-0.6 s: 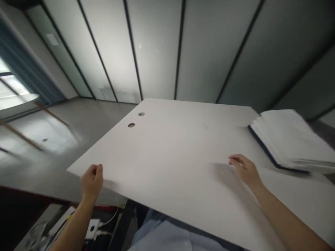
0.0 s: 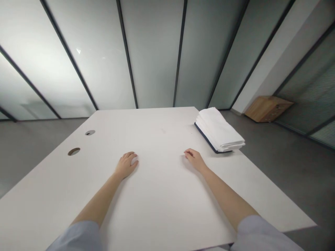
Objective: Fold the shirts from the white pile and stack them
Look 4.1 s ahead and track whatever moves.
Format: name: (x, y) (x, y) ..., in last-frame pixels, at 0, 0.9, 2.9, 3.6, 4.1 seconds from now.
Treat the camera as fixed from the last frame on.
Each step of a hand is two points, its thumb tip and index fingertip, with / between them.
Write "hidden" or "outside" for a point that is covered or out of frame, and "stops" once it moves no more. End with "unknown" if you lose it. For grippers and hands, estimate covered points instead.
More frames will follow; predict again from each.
white shirt: (220, 128) (217, 126) (146, 139) (160, 151) (158, 153)
left hand: (137, 161)/(137, 156) (136, 160)/(137, 155) (112, 146)/(116, 143) (151, 157)/(142, 148) (153, 159)/(149, 141)
right hand: (186, 154)/(184, 155) (226, 133)/(230, 129) (169, 157)/(171, 150) (181, 150)/(186, 149) (163, 160)/(162, 162)

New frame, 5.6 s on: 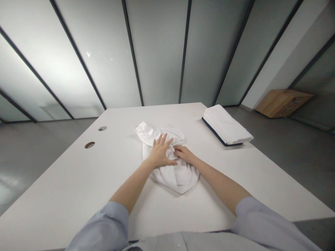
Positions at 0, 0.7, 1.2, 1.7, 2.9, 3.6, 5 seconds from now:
white shirt: (169, 158) (126, 143) (99, 164) (88, 153) (90, 150) stops
white shirt: (227, 123) (227, 123) (227, 123) (227, 123) (223, 123) (178, 137) (169, 145)
left hand: (175, 164)/(171, 139) (132, 147)/(133, 142) (107, 144)/(97, 146) (111, 149)/(113, 143) (154, 149)/(155, 145) (160, 150)/(158, 142) (156, 148)/(152, 140)
right hand: (174, 151)/(172, 152) (193, 140)/(191, 140) (191, 140)/(188, 141) (190, 141)/(188, 142) (239, 129)/(241, 128) (184, 143)/(185, 136) (193, 141)/(196, 134)

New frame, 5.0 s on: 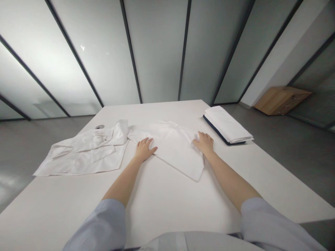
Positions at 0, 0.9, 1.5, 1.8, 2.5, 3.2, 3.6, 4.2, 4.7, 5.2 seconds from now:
white shirt: (170, 145) (171, 149) (171, 139) (173, 143) (171, 153) (97, 122) (91, 147) stops
white shirt: (228, 123) (228, 123) (228, 123) (228, 123) (228, 123) (228, 123) (228, 123) (228, 123) (224, 122) (177, 137)
left hand: (156, 148)/(152, 139) (159, 153)/(164, 149) (134, 138)/(135, 139) (146, 137)/(148, 139) (168, 156)/(170, 148) (95, 121)/(90, 117) (113, 145)/(105, 135) (156, 150)/(156, 145) (157, 150)/(157, 145) (158, 151)/(156, 140)
right hand: (194, 140)/(197, 133) (179, 144)/(175, 143) (195, 137)/(199, 137) (191, 138)/(191, 140) (181, 140)/(181, 148) (200, 135)/(199, 140) (198, 136)/(197, 141) (215, 127)/(214, 125) (236, 128)/(240, 125) (178, 144)/(177, 139)

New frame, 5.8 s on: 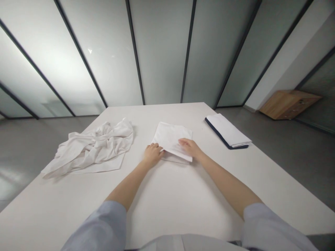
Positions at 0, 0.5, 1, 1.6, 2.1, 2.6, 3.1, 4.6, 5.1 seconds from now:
white shirt: (173, 141) (156, 135) (167, 145) (168, 148) (169, 153) (175, 146) hidden (97, 144) (90, 147)
left hand: (163, 151)/(162, 151) (141, 138)/(135, 133) (161, 151)/(154, 143) (161, 153)/(161, 138) (159, 150)/(163, 146) (140, 143)/(142, 140) unknown
right hand: (181, 142)/(178, 143) (180, 148)/(178, 144) (190, 141)/(190, 139) (172, 159)/(170, 158) (178, 148)/(173, 146) (200, 144)/(202, 142) unknown

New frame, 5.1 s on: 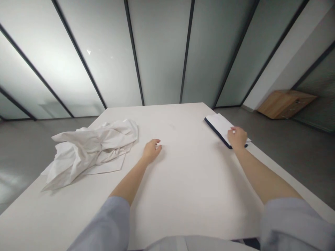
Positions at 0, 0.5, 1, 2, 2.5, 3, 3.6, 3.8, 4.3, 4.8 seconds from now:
white shirt: (222, 127) (220, 126) (168, 139) (169, 138) (167, 138) (168, 138) (177, 145) (174, 146) (174, 151) (171, 144)
left hand: (159, 146)/(160, 142) (162, 149)/(162, 147) (166, 152)/(163, 141) (160, 146)/(162, 147) (153, 141)/(155, 139) (140, 139)/(133, 132) (163, 151)/(161, 143) (166, 153)/(160, 137) (164, 148)/(165, 150) unknown
right hand: (229, 132)/(228, 130) (234, 128)/(232, 124) (168, 154)/(166, 147) (177, 146)/(173, 146) (175, 148)/(170, 142) (185, 148)/(187, 145) (198, 137)/(198, 135) (180, 139)/(178, 138) (179, 142)/(177, 136) (193, 140)/(198, 139)

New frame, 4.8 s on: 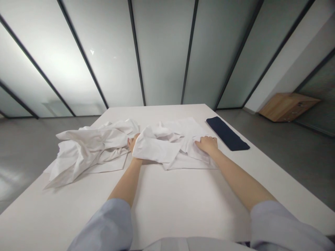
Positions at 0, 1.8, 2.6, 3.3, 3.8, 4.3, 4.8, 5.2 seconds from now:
white shirt: (173, 144) hidden (101, 139) stops
navy blue cloth: (227, 134) (227, 134) (222, 131) (170, 138) (172, 141) (172, 141) (169, 148) (171, 146)
right hand: (195, 141)/(200, 140) (197, 138)/(195, 141) (225, 137)/(234, 137) (174, 150)/(171, 147) (181, 143)/(180, 146) (180, 145)/(178, 147) (174, 151)/(174, 144) (179, 145)/(181, 139)

